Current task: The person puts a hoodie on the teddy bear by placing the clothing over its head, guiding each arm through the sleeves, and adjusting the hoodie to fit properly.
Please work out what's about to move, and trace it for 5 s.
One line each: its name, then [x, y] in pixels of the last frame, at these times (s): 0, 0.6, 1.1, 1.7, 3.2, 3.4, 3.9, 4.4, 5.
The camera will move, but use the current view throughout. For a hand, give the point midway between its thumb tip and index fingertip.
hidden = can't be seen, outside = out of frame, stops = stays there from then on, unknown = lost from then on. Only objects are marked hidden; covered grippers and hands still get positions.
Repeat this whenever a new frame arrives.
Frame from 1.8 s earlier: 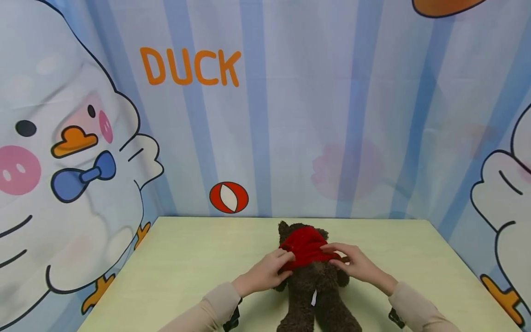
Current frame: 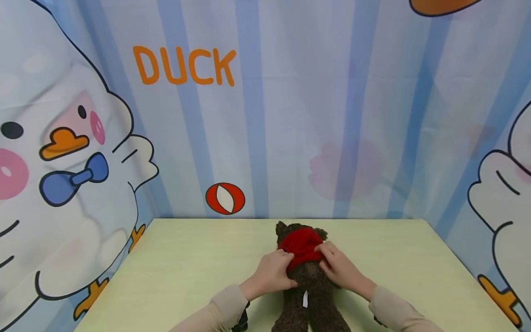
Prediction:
small red hoodie: [302, 246] [302, 250] [300, 246] [303, 236] [305, 235] stops
left hand: [292, 267] [290, 268] [288, 255] [287, 242] [285, 246] [281, 236] [285, 233] [280, 241] [279, 245]
right hand: [312, 250] [311, 261] [319, 249] [323, 241] [324, 241] [326, 243] [329, 247] [326, 249] [330, 245]

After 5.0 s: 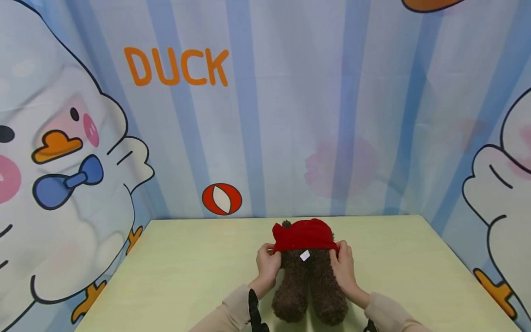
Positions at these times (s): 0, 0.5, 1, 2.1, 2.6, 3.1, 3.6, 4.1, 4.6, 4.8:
brown teddy bear: [307, 269] [312, 268] [310, 265] [310, 268] [307, 268] [301, 275] [298, 274] [298, 277] [300, 278] [301, 273]
small red hoodie: [304, 235] [303, 233] [298, 233] [303, 236] [303, 236] [299, 242] [300, 242] [299, 250] [297, 251] [297, 244]
left hand: [276, 244] [282, 245] [289, 246] [285, 248] [285, 248] [296, 252] [284, 240] [274, 258] [272, 260] [273, 255]
right hand: [327, 243] [327, 234] [320, 232] [331, 248] [324, 250] [307, 253] [300, 251] [316, 265] [317, 260] [316, 253]

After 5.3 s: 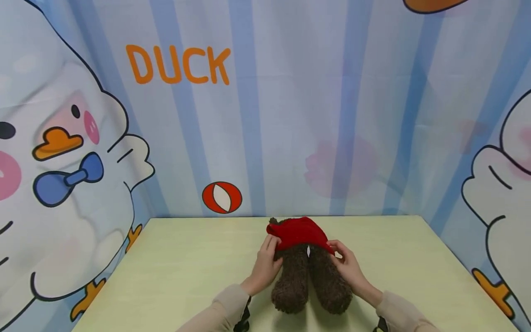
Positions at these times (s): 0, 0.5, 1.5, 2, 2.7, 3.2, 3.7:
brown teddy bear: [306, 263] [308, 269] [304, 274] [305, 278] stops
small red hoodie: [300, 233] [301, 239] [301, 239] [303, 251] stops
left hand: [279, 243] [277, 253] [302, 246] [278, 264] [271, 240] [265, 244] [269, 245]
right hand: [320, 244] [322, 249] [308, 252] [324, 266] [325, 250] [321, 246] [319, 247]

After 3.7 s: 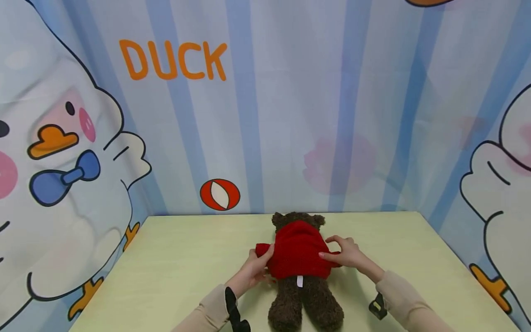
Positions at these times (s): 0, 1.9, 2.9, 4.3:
left hand: [268, 243] [272, 246] [291, 261] [282, 241]
right hand: [317, 244] [319, 254] [307, 267] [314, 242]

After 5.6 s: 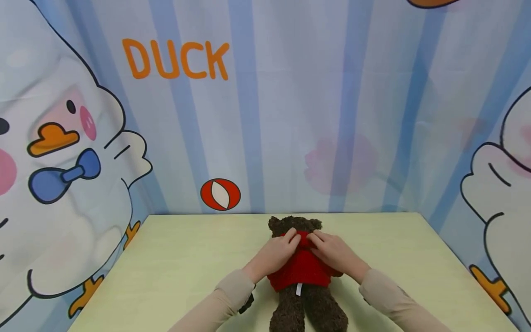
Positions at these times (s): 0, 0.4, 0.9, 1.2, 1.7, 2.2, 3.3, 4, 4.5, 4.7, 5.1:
brown teddy bear: [301, 278] [303, 279] [304, 278] [302, 279] [303, 280] [301, 279] [305, 266] [302, 263] [303, 268] stops
small red hoodie: [301, 263] [304, 264] [303, 263] [302, 265] [302, 264] [299, 261] [295, 250] [299, 249] [300, 253] stops
left hand: [294, 236] [296, 239] [289, 243] [280, 245] [290, 241] [272, 248] [287, 254] [286, 246] [285, 258] [284, 260] [276, 241]
right hand: [304, 239] [312, 236] [315, 242] [313, 239] [311, 241] [320, 247] [302, 246] [313, 246] [311, 253] [317, 255] [325, 249]

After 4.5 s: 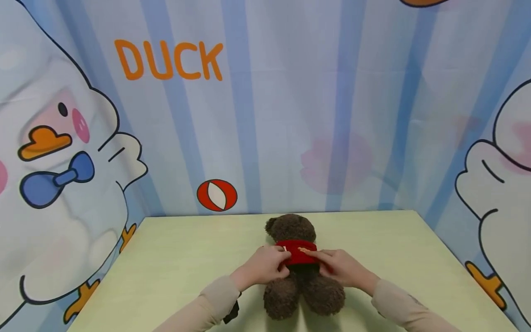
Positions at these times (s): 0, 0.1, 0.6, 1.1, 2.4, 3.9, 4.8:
left hand: [282, 258] [281, 260] [273, 242] [276, 248] [274, 249] [286, 252] [287, 253]
right hand: [308, 253] [314, 255] [322, 248] [318, 253] stops

